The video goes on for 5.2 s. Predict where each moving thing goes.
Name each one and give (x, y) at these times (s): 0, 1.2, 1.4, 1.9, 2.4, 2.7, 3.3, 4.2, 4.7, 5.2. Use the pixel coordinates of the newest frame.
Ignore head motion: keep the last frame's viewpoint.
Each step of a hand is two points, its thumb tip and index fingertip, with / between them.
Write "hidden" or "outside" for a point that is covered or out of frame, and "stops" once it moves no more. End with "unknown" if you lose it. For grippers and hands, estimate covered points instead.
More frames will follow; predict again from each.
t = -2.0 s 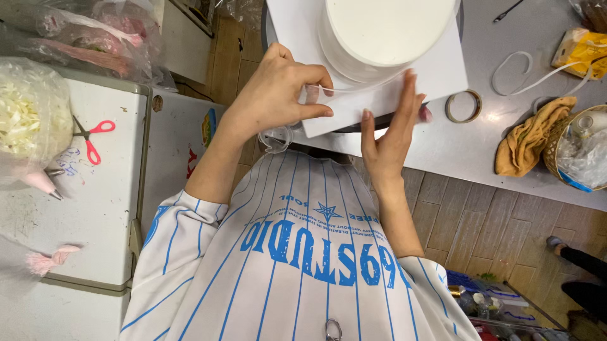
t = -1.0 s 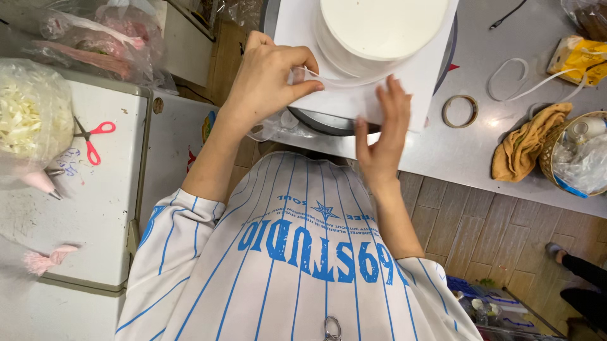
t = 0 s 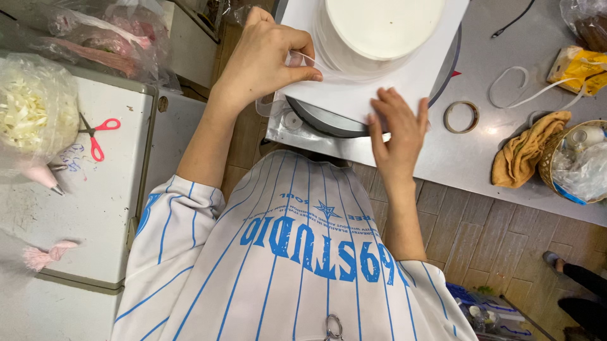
round white cake on square white board: (377, 27) (374, 30) (371, 31) (368, 34) (367, 33) (367, 34) (377, 35) (387, 40) (387, 35) (389, 26)
sheer white ribbon: (324, 72) (327, 78) (335, 85) (359, 93) (352, 84) (345, 83) (335, 82) (362, 100) (358, 76) (384, 75)
left hand: (322, 81)/(307, 61) (311, 83)/(300, 65) (323, 94)/(313, 80) (343, 112)/(335, 100) (338, 94)/(327, 82) (324, 99)/(315, 74) (320, 94)/(313, 80) (325, 132)/(331, 110) (335, 73)/(330, 47) (373, 94)/(365, 69)
right hand: (370, 113)/(373, 101) (375, 119)/(399, 93) (382, 94)/(409, 60) (409, 60)/(411, 64) (403, 64)/(403, 62) (402, 62)/(412, 47) (419, 54)/(458, 28) (401, 81)/(435, 64) (416, 66)/(443, 48) (466, 64)/(478, 24)

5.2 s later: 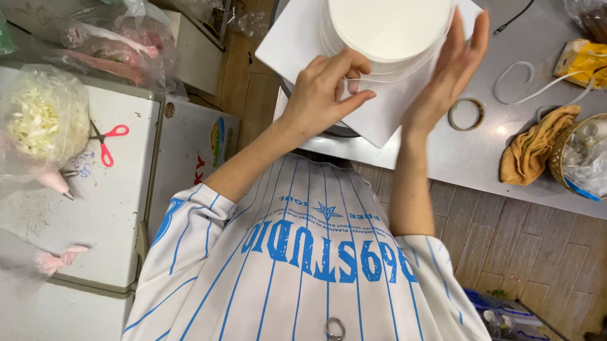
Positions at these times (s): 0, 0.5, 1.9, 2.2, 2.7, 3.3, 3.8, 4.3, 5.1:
round white cake on square white board: (384, 30) (383, 27) (372, 32) (370, 31) (369, 37) (363, 39) (366, 36) (376, 38) (385, 38)
sheer white ribbon: (381, 78) (400, 98) (343, 70) (349, 74) (340, 75) (378, 87) (357, 84) (344, 77) (345, 78)
left hand: (371, 97)/(362, 73) (374, 133)/(396, 100) (333, 76)/(322, 58) (341, 80)/(329, 64) (318, 73)/(315, 68) (351, 116)/(366, 111) (324, 95)/(321, 73) (324, 87)/(318, 81) (323, 89)/(316, 78)
right hand: (462, 64)/(473, 25) (445, 112)/(462, 61) (475, 54)/(492, 24) (404, 80)/(450, 57) (447, 60)/(482, 38) (404, 72)/(414, 52) (409, 62)/(421, 34) (391, 87)/(427, 61) (424, 91)/(462, 68)

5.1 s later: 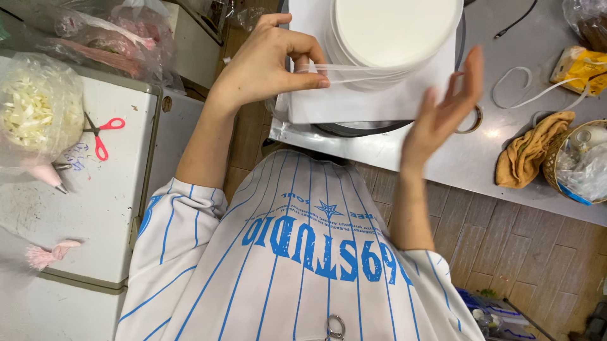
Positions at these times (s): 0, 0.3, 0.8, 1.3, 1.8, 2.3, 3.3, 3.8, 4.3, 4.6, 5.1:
round white cake on square white board: (390, 34) (385, 35) (382, 38) (381, 38) (381, 38) (383, 37) (380, 35) (383, 31) (380, 35) (378, 36) (376, 33)
sheer white ribbon: (349, 74) (369, 92) (390, 119) (381, 99) (378, 82) (359, 76) (343, 82) (314, 60) (335, 63) (359, 64) (326, 71)
left hand: (326, 85)/(319, 73) (346, 111)/(343, 105) (348, 164)/(369, 152) (345, 136)/(345, 142) (351, 92)/(335, 86) (327, 101)/(318, 78) (290, 115)/(310, 94) (270, 73)/(265, 65) (297, 58)/(297, 54) (347, 64)/(340, 52) (285, 93)/(282, 95)
right hand: (428, 89)/(467, 66) (361, 114)/(385, 97) (392, 97)/(414, 80) (414, 86)/(431, 67) (438, 74)/(462, 30) (456, 56)/(442, 29) (412, 62)/(470, 14) (437, 60)/(481, 35) (465, 37)/(502, 16) (397, 78)/(433, 51) (436, 58)/(453, 28)

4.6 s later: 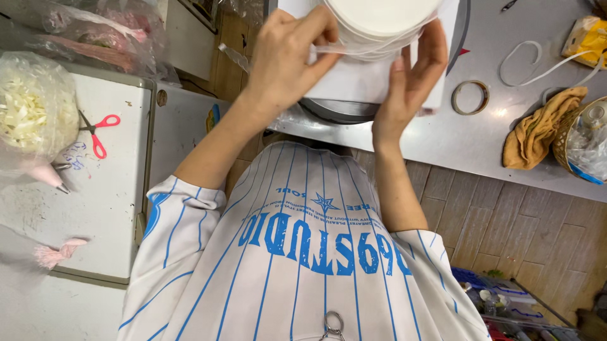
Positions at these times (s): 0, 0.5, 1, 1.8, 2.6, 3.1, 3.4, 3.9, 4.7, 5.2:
round white cake on square white board: (376, 17) (373, 14) (373, 12) (374, 13) (378, 12) (389, 12) (391, 10) (387, 12) (376, 2) outside
sheer white ribbon: (356, 49) (321, 58) (327, 36) (343, 70) (336, 64) (332, 72) (333, 73) (326, 55) (322, 21) (331, 36)
left hand: (343, 50)/(335, 36) (279, 82)/(275, 85) (311, 29)/(305, 24) (306, 95)/(303, 75) (316, 75)/(309, 52) (295, 80)/(291, 71) (299, 86)/(295, 69) (292, 58)/(292, 50) outside (309, 21)/(298, 17)
right hand: (397, 62)/(435, 32) (438, 40)/(457, 6) (444, 48)/(451, 36) (409, 65)/(423, 50) (488, 23)/(505, 2) (381, 107)/(383, 98) (348, 116)/(351, 100) (348, 105)/(356, 89) (400, 77)/(393, 72) (457, 29)/(458, 18)

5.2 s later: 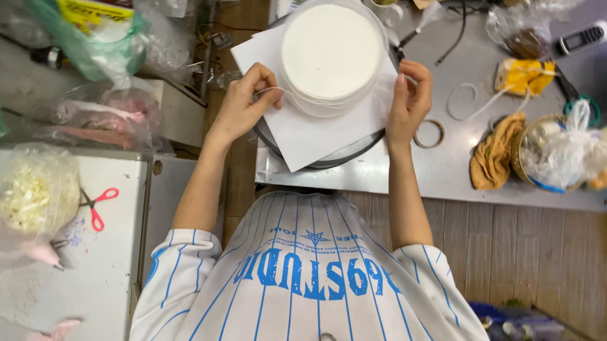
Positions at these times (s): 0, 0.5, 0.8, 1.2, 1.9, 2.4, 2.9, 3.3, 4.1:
round white cake on square white board: (328, 61) (331, 64) (350, 78) (361, 90) (368, 96) (347, 92) (333, 85) (354, 89) (359, 61)
sheer white ribbon: (302, 99) (306, 141) (297, 142) (304, 137) (316, 142) (284, 88) (274, 102) (307, 121) (343, 146)
round dark-rimmed cake turntable: (324, 91) (322, 92) (335, 100) (343, 105) (352, 109) (336, 105) (328, 101) (347, 102) (350, 84)
left hand: (282, 91)/(272, 90) (286, 153)/(291, 133) (263, 163)/(264, 156) (271, 155)/(272, 140) (295, 154)/(291, 143) (251, 67)/(246, 64) (245, 87)/(248, 76) (290, 126)/(286, 118) (330, 140)/(323, 136)
right hand: (402, 78)/(401, 70) (303, 152)/(307, 139) (350, 155)/(348, 150) (417, 118)/(412, 118) (435, 156)/(435, 147) (376, 168)/(375, 161) (383, 143)/(384, 138) (379, 143)/(382, 136) (439, 54)/(442, 48)

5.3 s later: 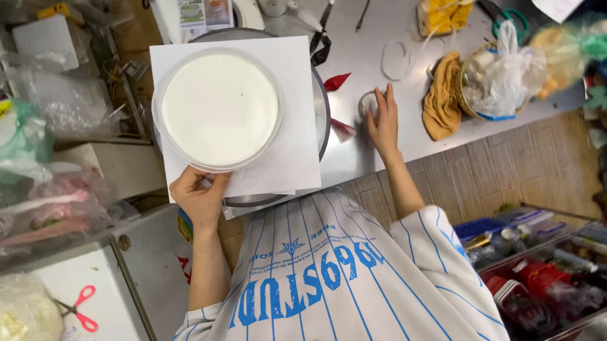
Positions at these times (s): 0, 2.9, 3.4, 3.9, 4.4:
sheer white ribbon: (220, 171) (229, 196) (230, 191) (233, 191) (234, 188)
right hand: (368, 110)/(378, 86) (257, 201)/(258, 189) (257, 196)/(259, 183) (253, 198)/(259, 186) (260, 193)/(262, 172)

